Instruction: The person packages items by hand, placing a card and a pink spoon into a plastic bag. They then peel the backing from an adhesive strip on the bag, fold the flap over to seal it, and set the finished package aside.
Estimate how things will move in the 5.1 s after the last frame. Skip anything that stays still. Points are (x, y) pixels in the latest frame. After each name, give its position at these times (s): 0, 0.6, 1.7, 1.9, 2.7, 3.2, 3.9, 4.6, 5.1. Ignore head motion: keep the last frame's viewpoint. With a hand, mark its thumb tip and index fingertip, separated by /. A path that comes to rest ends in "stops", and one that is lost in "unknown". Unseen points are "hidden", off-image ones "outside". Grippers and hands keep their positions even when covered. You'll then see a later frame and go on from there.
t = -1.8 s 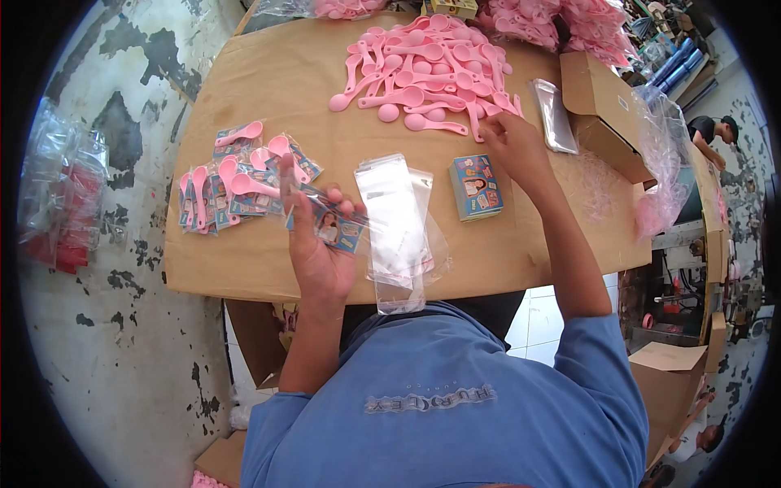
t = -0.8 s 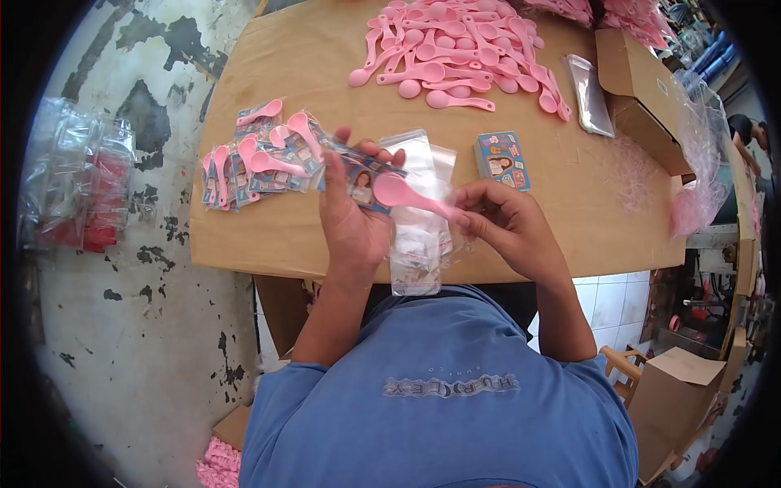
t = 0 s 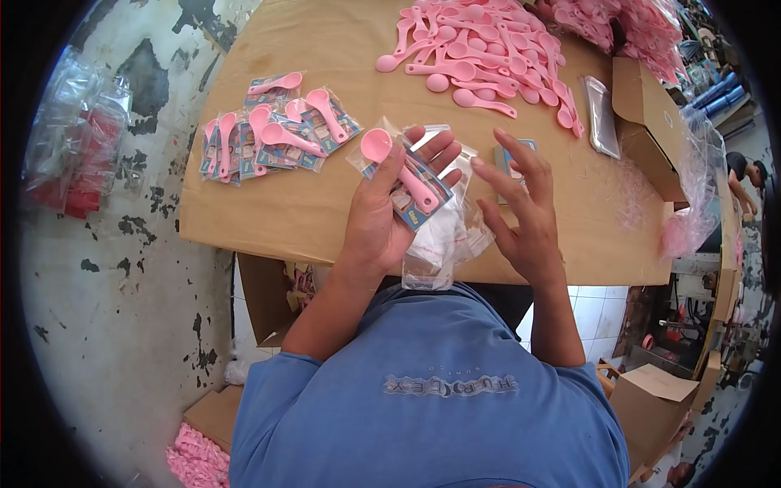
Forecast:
pink plastic spoon: (399, 168) (456, 242) (445, 236) (452, 238) (478, 247) (471, 248) (297, 88) stops
blue printed card: (410, 189) (476, 202) (474, 225) (474, 222) (482, 209) (474, 211) (305, 95) stops
clear plastic bag: (408, 185) (475, 194) (476, 220) (475, 220) (480, 207) (472, 215) (302, 92) stops
clear plastic bag: hidden hidden hidden hidden hidden hidden (431, 192) (430, 210) (429, 203)
left hand: (390, 143)/(419, 130) (479, 191)/(481, 154) (479, 224)/(483, 167) (479, 215)/(483, 176) (461, 183)/(467, 172) (459, 201)/(457, 180) (277, 122)/(267, 100) (434, 189)/(436, 202) (419, 183)/(424, 188)
right hand: (484, 203)/(475, 166) (484, 204)/(499, 153) (521, 166)/(526, 152) (603, 149)/(607, 142) (513, 185)/(506, 176) (501, 200)/(507, 186) (439, 237)/(447, 213) (460, 225)/(462, 210) (536, 175)/(544, 182)

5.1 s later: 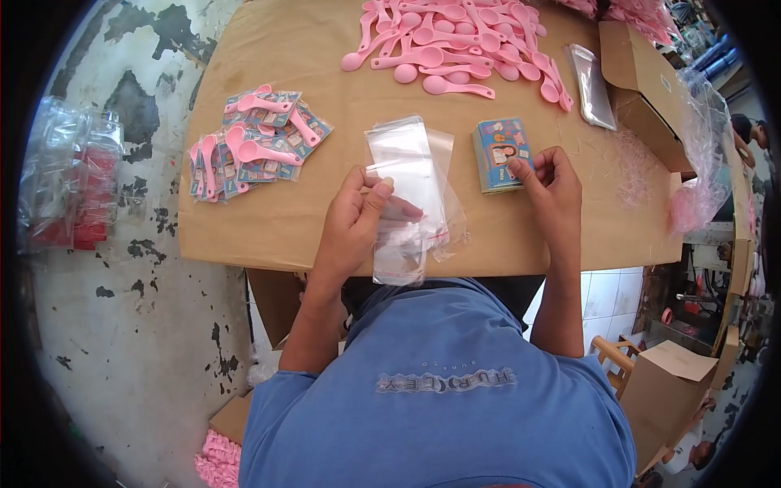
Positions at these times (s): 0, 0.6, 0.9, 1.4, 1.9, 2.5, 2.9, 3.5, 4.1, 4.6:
pink plastic spoon: (458, 88) (458, 88) (458, 88) (458, 88) (458, 88) (458, 88) (458, 88) (458, 88) (458, 88) (407, 191)
blue printed card: (504, 151) (463, 164) (429, 178) (411, 189) (404, 195) (412, 193) (387, 219) (374, 210) (305, 202) (256, 203)
clear plastic bag: (403, 201) (377, 184) (362, 172) (382, 173) (407, 194) (397, 173) (398, 201) (400, 210) (324, 195) (285, 193)
left hand: (386, 184)/(394, 188) (375, 180)/(378, 158) (344, 168)/(348, 148) (366, 161)/(373, 133) (406, 191)/(414, 164) (388, 169)/(418, 142) (372, 173)/(365, 112) (381, 175)/(390, 131) (276, 165)/(296, 140) (228, 188)/(242, 152)
right hand: (517, 159)/(529, 164) (484, 174)/(480, 178) (443, 194)/(445, 200) (433, 202)/(424, 198) (438, 200)/(432, 198) (444, 207)/(445, 207) (421, 213)/(424, 211) (417, 203)/(446, 204) (485, 90)/(480, 77) (446, 204)/(439, 195)

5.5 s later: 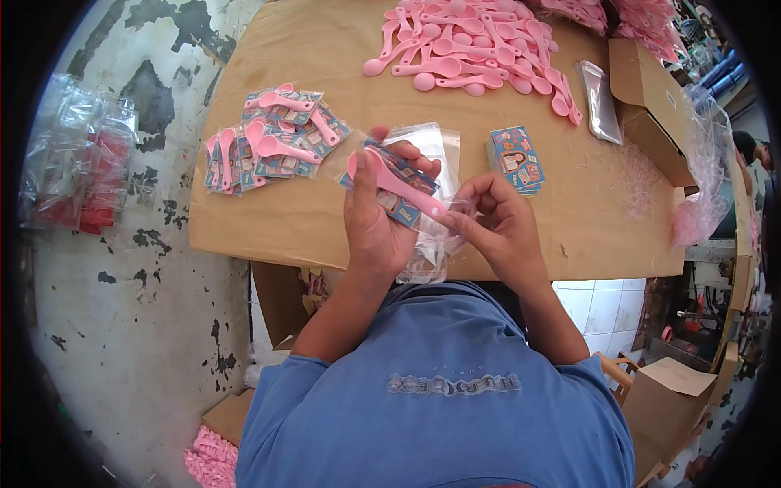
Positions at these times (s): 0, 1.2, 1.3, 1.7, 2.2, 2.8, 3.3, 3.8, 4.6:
pink plastic spoon: (397, 185) (487, 185) (475, 176) (445, 198) (443, 192) (441, 185) (453, 185) (468, 197) (317, 109)
blue printed card: (393, 185) (473, 195) (459, 213) (437, 229) (449, 226) (435, 216) (446, 217) (460, 228) (320, 117)
clear plastic bag: (400, 189) (472, 189) (460, 201) (440, 218) (453, 219) (438, 206) (447, 209) (461, 228) (318, 113)
left hand: (350, 156)/(381, 131) (414, 162)/(441, 143) (448, 185)/(461, 155) (456, 202)/(448, 154) (468, 224)/(464, 152) (442, 188)/(449, 173) (432, 187)/(439, 171) (435, 196)/(439, 193) (287, 146)/(278, 110)
right hand: (448, 217)/(457, 199) (484, 205)/(484, 185) (482, 202)/(486, 179) (481, 181)/(492, 156) (478, 169)/(482, 156) (528, 187)/(523, 182) (481, 182)/(472, 175) (507, 207)/(497, 210) (469, 207)/(475, 185)

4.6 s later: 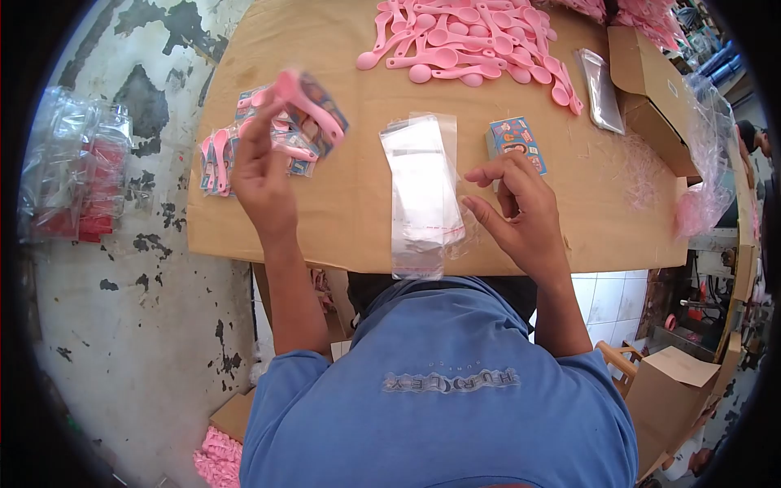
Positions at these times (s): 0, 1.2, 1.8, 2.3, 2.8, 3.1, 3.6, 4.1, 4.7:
blue printed card: (314, 113) (301, 103) stops
blue printed card: (517, 144) (517, 144) (517, 152) (542, 140) (446, 195) (453, 186) (445, 178) (435, 155) (453, 182)
clear plastic bag: (422, 189) (409, 208) (426, 209) (412, 185) (427, 193) (441, 188) (446, 180) (436, 165) (452, 182)
left hand: (280, 146)/(269, 110) (366, 191)/(396, 213) (418, 199)/(424, 181) (390, 162)/(394, 149) (411, 168)/(413, 149) (420, 173)/(422, 149) (421, 165)/(421, 144) (446, 185)/(451, 166) (430, 159)/(420, 107)
right hand: (469, 203)/(475, 180) (441, 205)/(446, 199) (533, 157)/(550, 160) (554, 155)/(553, 144) (470, 204)/(462, 194) (488, 195)/(484, 188) (490, 194)/(486, 192) (475, 186)/(476, 180) (473, 196)/(473, 195)

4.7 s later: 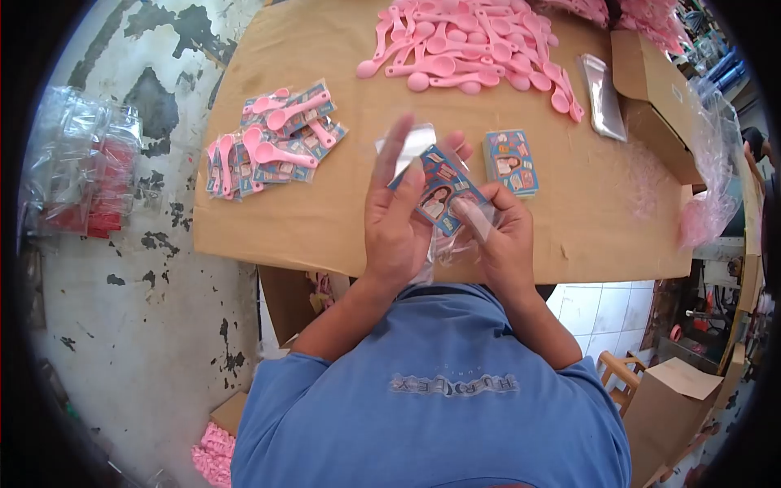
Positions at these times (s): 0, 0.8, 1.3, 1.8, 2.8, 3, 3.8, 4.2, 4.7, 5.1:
pink plastic spoon: (559, 95) (559, 95) (559, 95) (546, 107) (552, 115) (524, 144) (411, 163) (387, 160) (455, 192) (449, 171)
blue printed card: (442, 192) (368, 186) (352, 203) (354, 196) (327, 159) (326, 156) (407, 174) (392, 172) (453, 197) (446, 207)
clear plastic bag: (439, 192) (381, 193) (356, 207) (360, 202) (336, 163) (334, 159) (421, 184) (404, 183) (480, 213) (447, 194)
left hand: (415, 169)/(408, 118) (337, 151)/(352, 131) (330, 174)/(347, 159) (343, 172)/(358, 161) (293, 133)/(312, 113) (282, 138)/(304, 112) (383, 137)/(413, 117) (370, 133)/(399, 118) (394, 145)/(432, 134) (448, 183)/(449, 150)
right hand: (461, 205)/(463, 204) (458, 220)/(466, 217) (563, 89)/(565, 78) (561, 100)/(552, 87) (572, 126)/(578, 120) (540, 170)/(537, 163) (460, 204)/(474, 187) (464, 235)/(462, 214) (473, 203)/(465, 169) (465, 197)/(484, 164)

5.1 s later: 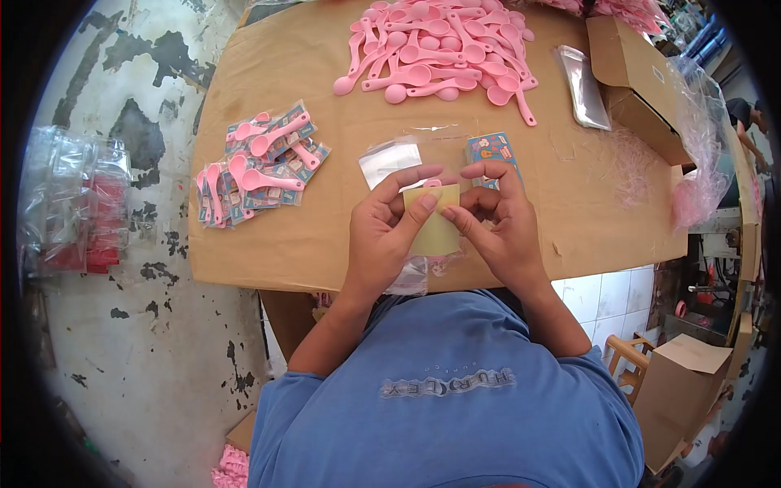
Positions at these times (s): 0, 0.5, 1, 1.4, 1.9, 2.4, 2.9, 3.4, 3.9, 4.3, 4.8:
pink plastic spoon: (432, 184) (447, 203) (462, 221) (435, 196) (436, 196) (446, 210) (434, 208) (340, 173) (313, 95) stops
blue printed card: (432, 221) (434, 236) (452, 245) (434, 226) (438, 224) (448, 242) (440, 236) (335, 183) (315, 101) stops
clear plastic bag: (432, 207) (439, 227) (459, 227) (437, 217) (438, 217) (451, 241) (440, 236) (339, 175) (314, 97) stops
left hand: (432, 198)/(430, 164) (444, 223)/(428, 158) (456, 230)/(450, 173) (440, 202)/(443, 183) (417, 200)/(424, 184) (412, 222)/(424, 214) (423, 227)/(415, 204) (335, 191)/(323, 162) (303, 185)/(305, 172) (365, 208)/(373, 219) (349, 209)/(381, 216)
right hand: (450, 209)/(466, 174) (455, 175)/(452, 151) (503, 154)/(511, 141) (549, 178)/(540, 180) (459, 193)/(456, 186) (476, 210)/(468, 206) (462, 213)/(468, 190) (439, 212)/(441, 185) (421, 254)/(426, 242) (432, 218)/(433, 211) (426, 224)/(416, 210)

